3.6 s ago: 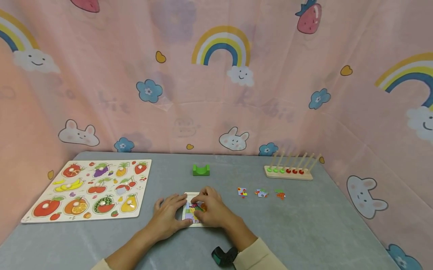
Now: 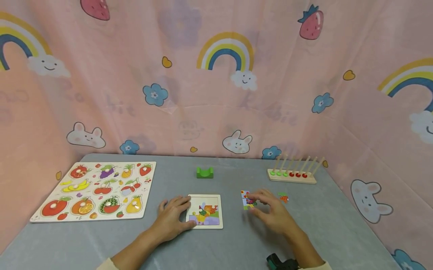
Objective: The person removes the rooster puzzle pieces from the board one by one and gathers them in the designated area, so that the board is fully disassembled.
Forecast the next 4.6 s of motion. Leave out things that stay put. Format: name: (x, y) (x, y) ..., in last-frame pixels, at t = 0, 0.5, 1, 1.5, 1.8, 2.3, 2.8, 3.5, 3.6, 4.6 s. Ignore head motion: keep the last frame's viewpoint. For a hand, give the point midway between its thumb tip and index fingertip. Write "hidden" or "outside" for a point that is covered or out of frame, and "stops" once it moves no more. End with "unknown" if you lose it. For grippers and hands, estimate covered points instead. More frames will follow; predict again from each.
blue, purple and green puzzle piece: (249, 202) (250, 207) (250, 212) stops
right hand: (253, 202) (254, 206) (254, 209) (255, 210) (255, 205) (247, 197) (229, 194) (211, 195) (210, 197) (209, 209)

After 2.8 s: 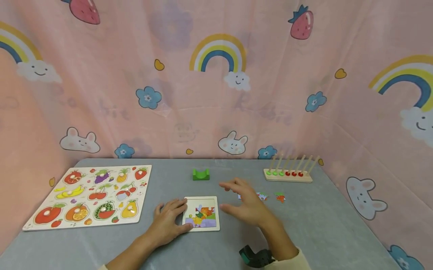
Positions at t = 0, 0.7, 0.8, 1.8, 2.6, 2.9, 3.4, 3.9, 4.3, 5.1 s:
green, orange and blue puzzle piece: (200, 213) (200, 213) (200, 213) (200, 213) (200, 212) (200, 211) (199, 209) (204, 208) (216, 206) (238, 207)
right hand: (224, 195) (207, 197) (206, 198) (205, 210) (206, 209) (206, 208) (206, 206) (212, 204) (223, 204) (245, 204)

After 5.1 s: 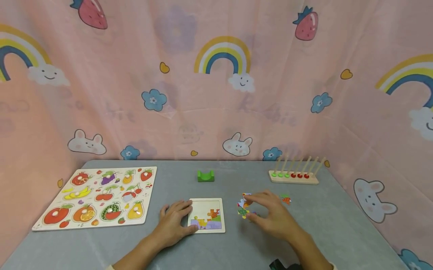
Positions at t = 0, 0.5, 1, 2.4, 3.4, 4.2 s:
green, orange and blue puzzle piece: (244, 208) (258, 208) (269, 209) (273, 215) stops
right hand: (250, 205) (266, 205) (277, 207) (269, 198) (228, 192) (219, 196)

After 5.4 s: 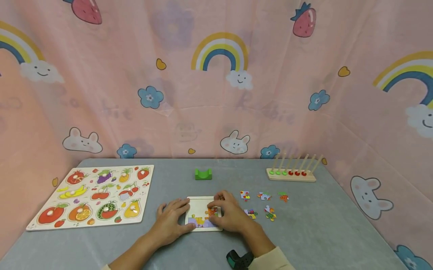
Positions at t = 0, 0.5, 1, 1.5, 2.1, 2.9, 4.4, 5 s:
mostly orange puzzle piece: (212, 212) (212, 212) (211, 212) (210, 206) (219, 203) (246, 202) (285, 206) (287, 210)
right hand: (215, 211) (215, 211) (216, 209) (217, 203) (226, 200) (252, 200) (291, 202) (293, 204)

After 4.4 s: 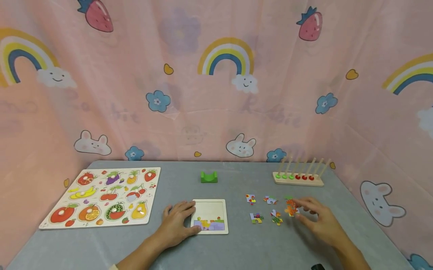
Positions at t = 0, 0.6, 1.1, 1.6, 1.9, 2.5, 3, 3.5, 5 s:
mostly orange puzzle piece: (292, 210) (294, 214) (295, 217) stops
right hand: (297, 206) (300, 208) (301, 211) (303, 206) (299, 201) (282, 197) (261, 197) (234, 197) (207, 212)

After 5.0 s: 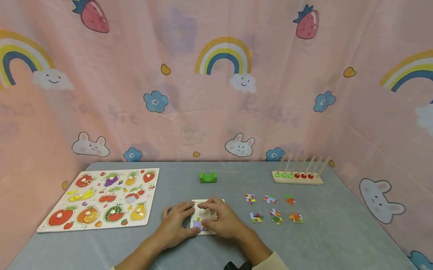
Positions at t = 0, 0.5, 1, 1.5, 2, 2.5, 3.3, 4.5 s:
lavender corner puzzle piece: (198, 224) (198, 224) (199, 224) (198, 223) (200, 219) (211, 213) (240, 220) (263, 240)
right hand: (206, 212) (206, 218) (209, 220) (205, 221) (208, 214) (219, 209) (246, 216) (270, 234)

